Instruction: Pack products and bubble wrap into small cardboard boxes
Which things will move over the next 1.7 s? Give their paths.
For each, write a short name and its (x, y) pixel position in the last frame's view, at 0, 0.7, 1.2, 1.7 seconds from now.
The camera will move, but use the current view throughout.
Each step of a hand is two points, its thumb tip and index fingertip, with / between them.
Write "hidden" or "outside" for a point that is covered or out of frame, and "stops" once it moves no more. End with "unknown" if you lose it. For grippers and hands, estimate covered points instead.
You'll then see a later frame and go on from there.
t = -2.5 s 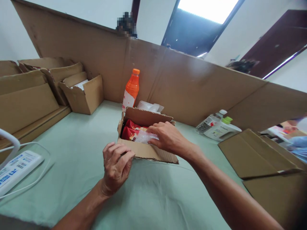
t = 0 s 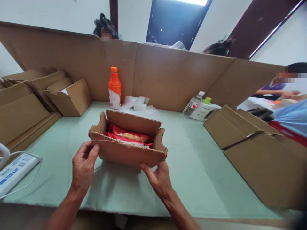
small cardboard box with red snack packets: (129, 143) (149, 152) (166, 150) (218, 132)
left hand: (101, 144)/(100, 143) (126, 153)/(122, 148) (144, 153)/(137, 143) (144, 177)/(146, 171)

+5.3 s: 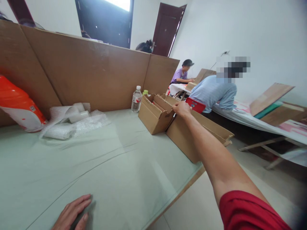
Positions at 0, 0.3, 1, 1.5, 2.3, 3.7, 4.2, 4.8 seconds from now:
small cardboard box with red snack packets: (156, 114) (57, 116) stops
right hand: (174, 107)/(173, 108) (175, 105)/(174, 102) (94, 177)/(89, 168) (37, 190)/(33, 178) (51, 177)/(45, 171) (45, 184)/(39, 179) (46, 184)/(39, 180) (53, 167)/(52, 163)

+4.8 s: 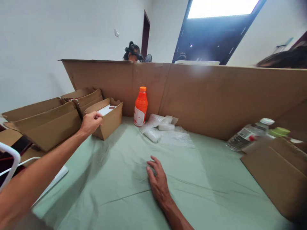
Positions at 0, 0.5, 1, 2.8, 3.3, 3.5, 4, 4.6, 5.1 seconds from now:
small cardboard box with white product: (105, 118) (110, 162) (115, 156) (123, 147) (123, 147) (123, 147) (146, 149) (157, 147) (156, 148)
long bubble wrap strip: (178, 139) (178, 139) (178, 139) (192, 151) (206, 200) stops
left hand: (101, 119)/(103, 117) (53, 168)/(57, 159) (101, 183)/(98, 165) unknown
right hand: (148, 168)/(146, 163) (159, 161)/(152, 159) (149, 166)/(142, 169) (202, 150)/(202, 145) (216, 203)/(211, 196) (163, 187)/(160, 171) (164, 183)/(164, 166) (172, 184)/(174, 167) (181, 190)/(177, 176)

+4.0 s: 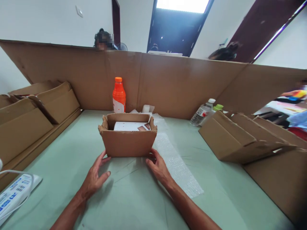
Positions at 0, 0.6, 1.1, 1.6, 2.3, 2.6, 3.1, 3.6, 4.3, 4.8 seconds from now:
small cardboard box with white product: (128, 135) (138, 132) stops
long bubble wrap strip: (177, 165) (177, 165) (177, 165) (173, 163) (171, 196) (169, 189) (168, 192) (167, 190) (167, 202) (165, 196)
left hand: (108, 168)/(105, 150) (120, 161)/(117, 143) (119, 157)/(117, 145) (116, 165)/(118, 158) outside/(175, 214) (164, 216)/(167, 193) outside/(174, 219) outside/(172, 214) outside/(170, 216) (162, 221)/(167, 202)
right hand: (147, 160)/(146, 147) (153, 160)/(154, 146) (160, 161)/(156, 152) (196, 204)/(187, 194) outside outside outside/(178, 225) outside/(176, 225) outside/(179, 227) (184, 229)/(177, 219)

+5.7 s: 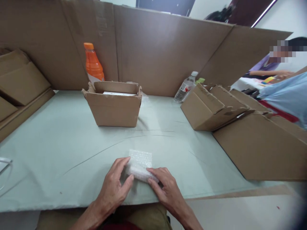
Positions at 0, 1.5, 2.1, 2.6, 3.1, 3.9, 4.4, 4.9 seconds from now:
long bubble wrap strip: (141, 167) (127, 172) (126, 167) (139, 144) (124, 77) (106, 91) (104, 98) (103, 96)
left hand: (130, 175)/(131, 160) (125, 166)/(125, 156) (115, 155)/(115, 148) (97, 118)/(89, 109) unknown
right hand: (151, 177)/(147, 170) (134, 178)/(132, 174) (137, 169)/(134, 162) (150, 143)/(147, 139) (129, 66)/(127, 68) (104, 80)/(105, 82) (100, 91)/(100, 93) (140, 104)/(144, 96)

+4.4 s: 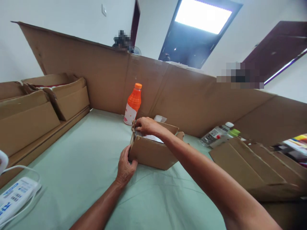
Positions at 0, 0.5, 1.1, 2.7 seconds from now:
small cardboard box with white product: (156, 146) (159, 147) (173, 181) (234, 222)
left hand: (135, 159)/(133, 145) (136, 160)/(128, 143) (142, 192)/(134, 166) (172, 208)/(160, 186)
right hand: (141, 128)/(138, 129) (188, 159)/(189, 149) (186, 203)/(190, 187) outside/(250, 211)

